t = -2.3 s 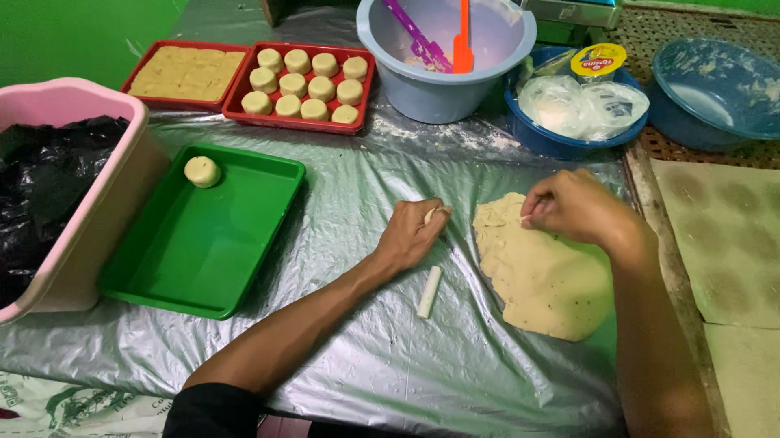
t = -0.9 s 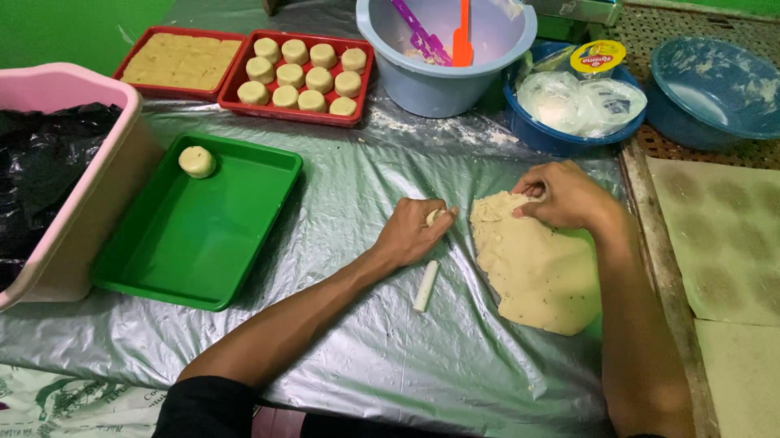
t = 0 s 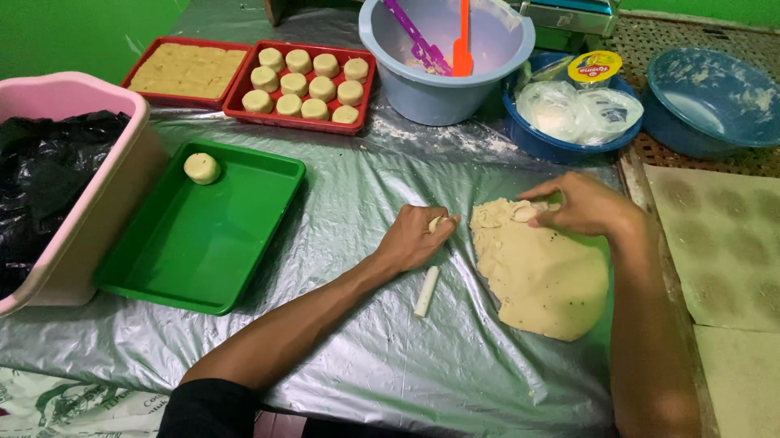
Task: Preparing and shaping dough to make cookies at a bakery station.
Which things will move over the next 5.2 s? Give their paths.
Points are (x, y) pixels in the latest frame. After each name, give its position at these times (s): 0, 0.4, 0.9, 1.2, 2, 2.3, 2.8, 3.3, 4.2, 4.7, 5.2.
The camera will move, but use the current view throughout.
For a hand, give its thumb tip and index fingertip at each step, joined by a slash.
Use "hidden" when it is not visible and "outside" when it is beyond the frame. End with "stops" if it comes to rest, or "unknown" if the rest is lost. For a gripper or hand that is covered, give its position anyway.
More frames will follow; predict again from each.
right hand: (533, 227)/(524, 204) (540, 227)/(529, 214) (534, 221)/(531, 213) (551, 190)/(542, 162) (599, 151)/(569, 109) (565, 192)/(540, 166) (565, 192)/(539, 178) (561, 188)/(544, 183) (564, 198)/(549, 194) unknown

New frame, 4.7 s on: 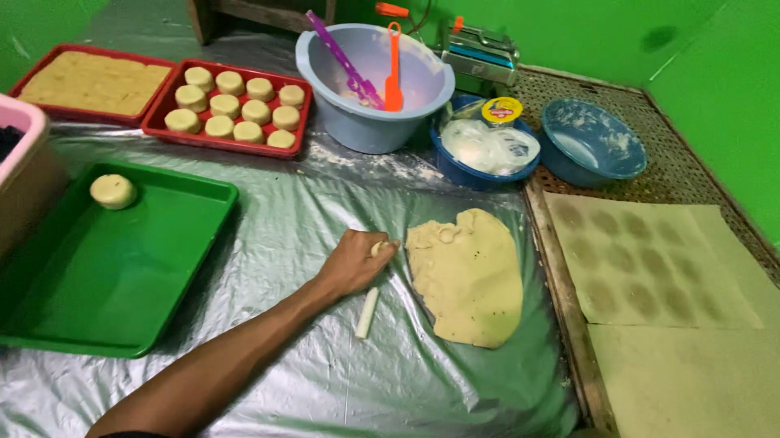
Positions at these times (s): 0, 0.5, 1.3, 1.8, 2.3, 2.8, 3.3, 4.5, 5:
small round piece of cookie dough: (377, 248) (378, 245) (376, 243) (379, 246) (376, 235) (377, 231) (378, 231) (381, 237) (376, 227)
left hand: (392, 248)/(376, 263) (392, 244)/(377, 260) (391, 245)/(375, 261) (393, 244)/(375, 260) (398, 234)/(379, 252) (392, 231)/(386, 252) (390, 232)/(387, 252) (389, 222)/(395, 241) (377, 204)/(388, 218)

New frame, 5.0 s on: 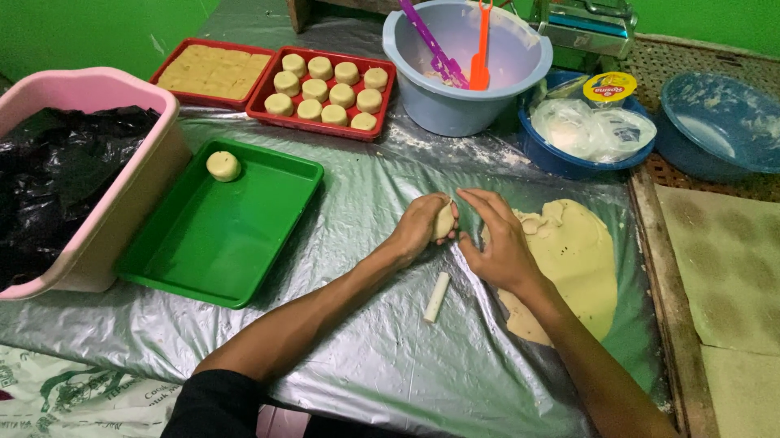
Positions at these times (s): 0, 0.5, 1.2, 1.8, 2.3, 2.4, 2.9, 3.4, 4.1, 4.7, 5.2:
small round piece of cookie dough: (444, 220) (456, 236) (456, 227) (433, 212) (439, 226) (442, 229) (465, 212) (465, 223) (463, 229) stops
left hand: (447, 197)/(457, 212) (430, 178)/(478, 202) (450, 195)/(474, 193) (467, 207)/(459, 216) (448, 198)/(448, 191) (451, 204)/(447, 187) (457, 203)/(461, 202) (471, 212)/(470, 213) (481, 242)/(475, 224) (475, 243)/(458, 194) (482, 249)/(464, 191)
right hand: (463, 237)/(456, 194) (443, 232)/(446, 202) (444, 234)/(443, 224) (434, 250)/(460, 181) (436, 250)/(439, 199) (436, 240)/(441, 205) (462, 215)/(464, 189) (454, 229)/(471, 180) (442, 230)/(451, 212) (447, 242)/(451, 216) (452, 242)/(452, 216)

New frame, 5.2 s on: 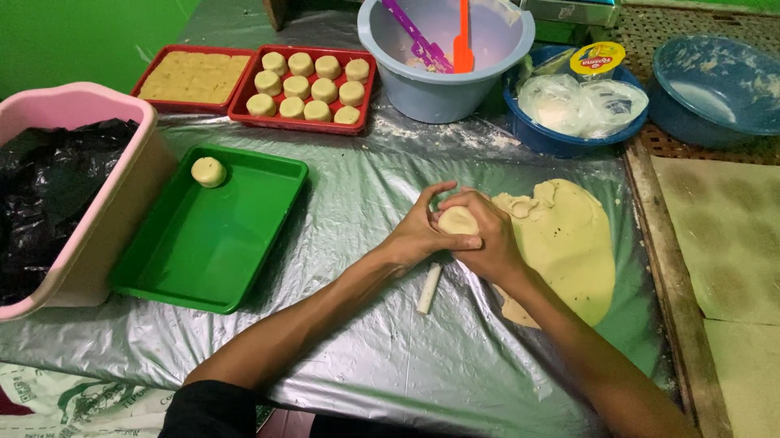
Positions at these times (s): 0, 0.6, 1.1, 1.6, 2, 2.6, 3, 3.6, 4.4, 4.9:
small round piece of cookie dough: (458, 223) (459, 219) (454, 223) (452, 223) (453, 229) (458, 218) (454, 229) (453, 224) (454, 221) (440, 215)
left hand: (474, 240)/(454, 181) (462, 219)/(460, 195) (469, 235)/(449, 175) (466, 235)/(446, 170) (463, 219)/(444, 176) (467, 229)/(445, 178) (460, 219)/(450, 187) (468, 237)/(451, 184) (464, 235)/(451, 178) (444, 194)/(435, 171)
right hand: (444, 234)/(442, 208) (441, 231)/(442, 197) (437, 238)/(436, 207) (436, 240)/(430, 199) (434, 239)/(430, 206) (435, 235)/(441, 198) (430, 241)/(431, 217) (433, 245)/(432, 219) (433, 239)/(431, 201) (423, 237)/(437, 183)

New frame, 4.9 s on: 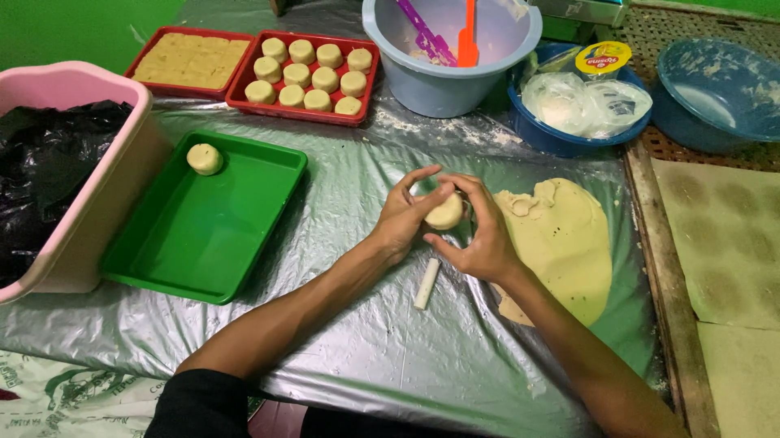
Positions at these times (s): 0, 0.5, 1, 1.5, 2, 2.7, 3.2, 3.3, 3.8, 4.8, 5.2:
left hand: (449, 189)/(439, 166) (464, 217)/(454, 189) (464, 239)/(456, 217) (464, 237)/(457, 217) (458, 240)/(460, 217) (461, 233)/(458, 208) (460, 232)/(458, 207) (459, 231)/(458, 207) (462, 233)/(457, 212) (452, 197)/(437, 170) (454, 211)/(444, 165)
right hand: (427, 232)/(443, 178) (448, 210)/(455, 205) (445, 220)/(428, 202) (450, 219)/(433, 190) (445, 225)/(423, 198) (430, 228)/(416, 206) (436, 222)/(424, 197) (439, 222)/(425, 197) (454, 224)/(427, 192) (440, 218)/(451, 187) (428, 226)/(431, 192)

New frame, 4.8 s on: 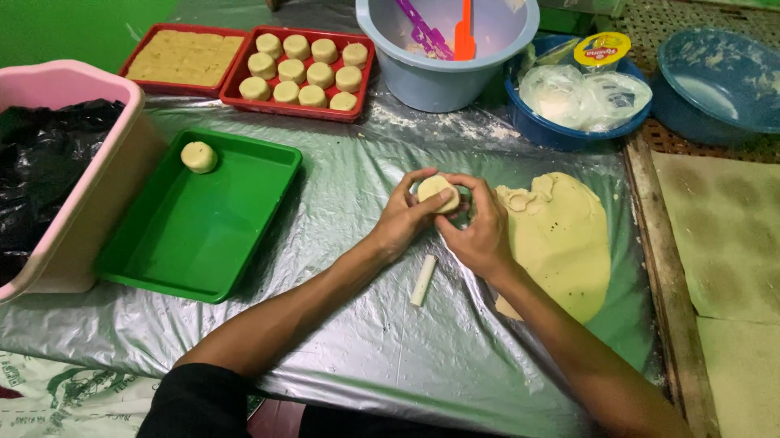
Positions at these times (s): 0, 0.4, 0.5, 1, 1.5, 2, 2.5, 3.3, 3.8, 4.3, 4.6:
small round piece of cookie dough: (438, 195) (451, 213) (453, 213) (455, 221) (454, 218) (455, 223) (458, 219) (457, 221) (457, 215) (458, 217) (457, 221)
left hand: (451, 193)/(436, 166) (453, 207)/(443, 161) (451, 200)/(443, 165) (463, 208)/(448, 169) (473, 232)/(448, 173) (467, 223)/(447, 174) (469, 226)/(451, 172) (464, 221)/(447, 170) (465, 222)/(447, 170) (465, 218)/(451, 173) (467, 223)/(452, 174)
right hand: (439, 214)/(450, 183) (427, 222)/(429, 187) (426, 222)/(430, 195) (430, 230)/(432, 208) (437, 230)/(431, 206) (429, 229)/(430, 202) (439, 222)/(442, 206) (429, 230)/(432, 202) (436, 227)/(441, 197) (432, 227)/(440, 203) (431, 231)/(434, 210)

